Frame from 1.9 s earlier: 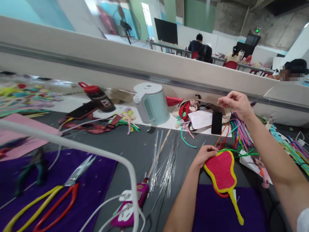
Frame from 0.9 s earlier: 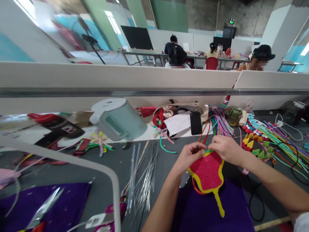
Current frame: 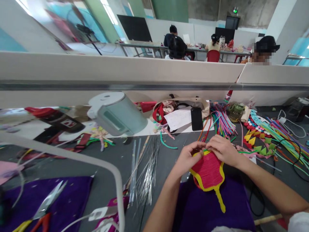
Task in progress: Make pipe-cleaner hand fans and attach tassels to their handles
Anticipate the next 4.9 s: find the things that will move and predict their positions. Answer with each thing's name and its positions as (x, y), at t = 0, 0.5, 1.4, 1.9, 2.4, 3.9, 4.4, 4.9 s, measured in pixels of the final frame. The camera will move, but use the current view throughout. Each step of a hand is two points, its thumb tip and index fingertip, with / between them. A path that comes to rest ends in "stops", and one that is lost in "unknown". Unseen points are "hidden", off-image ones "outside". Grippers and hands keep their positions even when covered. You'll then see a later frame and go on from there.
green pipe cleaner: (206, 150) (206, 151) (206, 151) (207, 151) (209, 150) (220, 154) (220, 158) (220, 161)
left hand: (204, 154)/(208, 147) (204, 153)/(207, 148) (202, 150)/(204, 148) (204, 152)/(205, 149) (201, 153)/(206, 151) (196, 162)/(207, 157) stops
right hand: (209, 147)/(207, 152) (211, 149)/(206, 151) (211, 148)/(208, 152) (210, 149)/(207, 152) (214, 146)/(212, 150) (224, 153)/(218, 153) (224, 155)/(217, 156) (223, 161)/(219, 160)

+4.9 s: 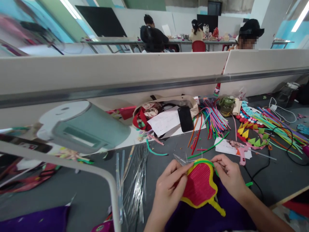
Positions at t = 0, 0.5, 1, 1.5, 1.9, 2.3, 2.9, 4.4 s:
green pipe cleaner: (212, 165) (214, 169) (214, 169) (213, 173) (213, 173) (213, 171) (211, 173) (208, 176)
right hand: (216, 164)/(211, 164) (217, 165)/(213, 165) (216, 173)/(213, 172) (215, 181)/(213, 178) (216, 179)/(213, 175) (223, 179)/(218, 176) (218, 181)/(214, 181) (216, 185)/(209, 185)

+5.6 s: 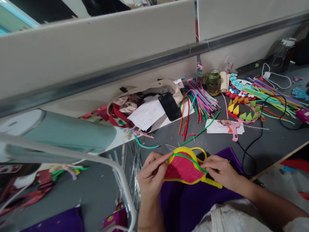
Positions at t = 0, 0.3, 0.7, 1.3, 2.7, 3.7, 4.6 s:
right hand: (207, 168)/(199, 170) (209, 169)/(203, 170) (210, 169)/(203, 169) (211, 169)/(201, 166) (211, 169)/(204, 168) (212, 171)/(209, 173) (213, 174)/(209, 175)

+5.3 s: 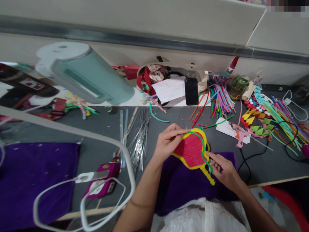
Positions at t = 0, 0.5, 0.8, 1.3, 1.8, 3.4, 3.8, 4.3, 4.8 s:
red pipe-cleaner fan with yellow rim and handle: (192, 151) (192, 151) (192, 150) (191, 150) (191, 150) (202, 153) (210, 146) (212, 134) (214, 132)
green pipe cleaner: (203, 151) (204, 150) (204, 151) (203, 151) (203, 151) (207, 153) (212, 148) (217, 140) (217, 137)
left hand: (182, 134)/(190, 131) (182, 134)/(190, 130) (183, 134)/(190, 130) (182, 134)/(189, 130) (182, 134)/(189, 130) (209, 138)/(209, 143) (212, 134)/(218, 137) (207, 125)/(217, 129) (209, 123)/(218, 125)
right hand: (215, 166)/(206, 154) (215, 164)/(205, 155) (214, 164)/(208, 159) (211, 165)/(207, 164) (213, 165)/(205, 152) (211, 146)/(209, 145) (218, 141)/(219, 134) (229, 136)/(223, 137) (229, 132)/(223, 131)

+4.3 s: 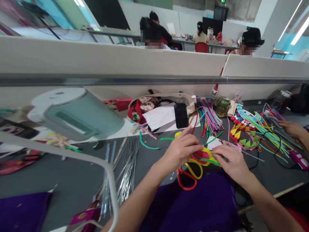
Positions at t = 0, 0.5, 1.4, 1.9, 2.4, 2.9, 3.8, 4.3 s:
red pipe-cleaner fan with yellow rim and handle: (201, 155) (202, 153) (200, 155) (200, 156) (200, 156) (199, 158) (198, 160) (192, 162)
green pipe cleaner: (205, 160) (205, 157) (204, 160) (204, 161) (203, 162) (203, 164) (202, 166) (201, 169)
right hand: (216, 154)/(211, 156) (216, 151)/(211, 151) (219, 155)/(212, 151) (220, 156)/(211, 153) (218, 159)/(213, 155) (220, 162)/(213, 159) (219, 163)/(213, 158) (223, 161)/(215, 161)

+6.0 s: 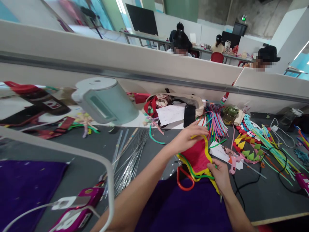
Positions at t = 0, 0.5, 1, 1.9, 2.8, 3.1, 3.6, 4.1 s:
red pipe-cleaner fan with yellow rim and handle: (197, 157) (196, 157) (197, 155) (191, 171) (198, 169) (198, 169) (196, 171) (195, 173)
green pipe cleaner: (195, 175) (193, 176) (194, 175) (182, 195) (191, 185) (191, 185) (189, 188) (185, 187)
left hand: (202, 137)/(210, 136) (195, 131)/(199, 130) (194, 135)/(196, 136) (194, 148)/(197, 148) (198, 147)/(201, 147) (200, 144)/(203, 143) (198, 149)/(198, 149) (197, 158)/(198, 154)
right hand: (207, 164)/(205, 164) (208, 165)/(205, 166) (210, 164)/(206, 164) (221, 164)/(218, 165) (210, 148)/(208, 150) (212, 145)/(209, 148) (212, 148)/(211, 152) (214, 146)/(213, 149)

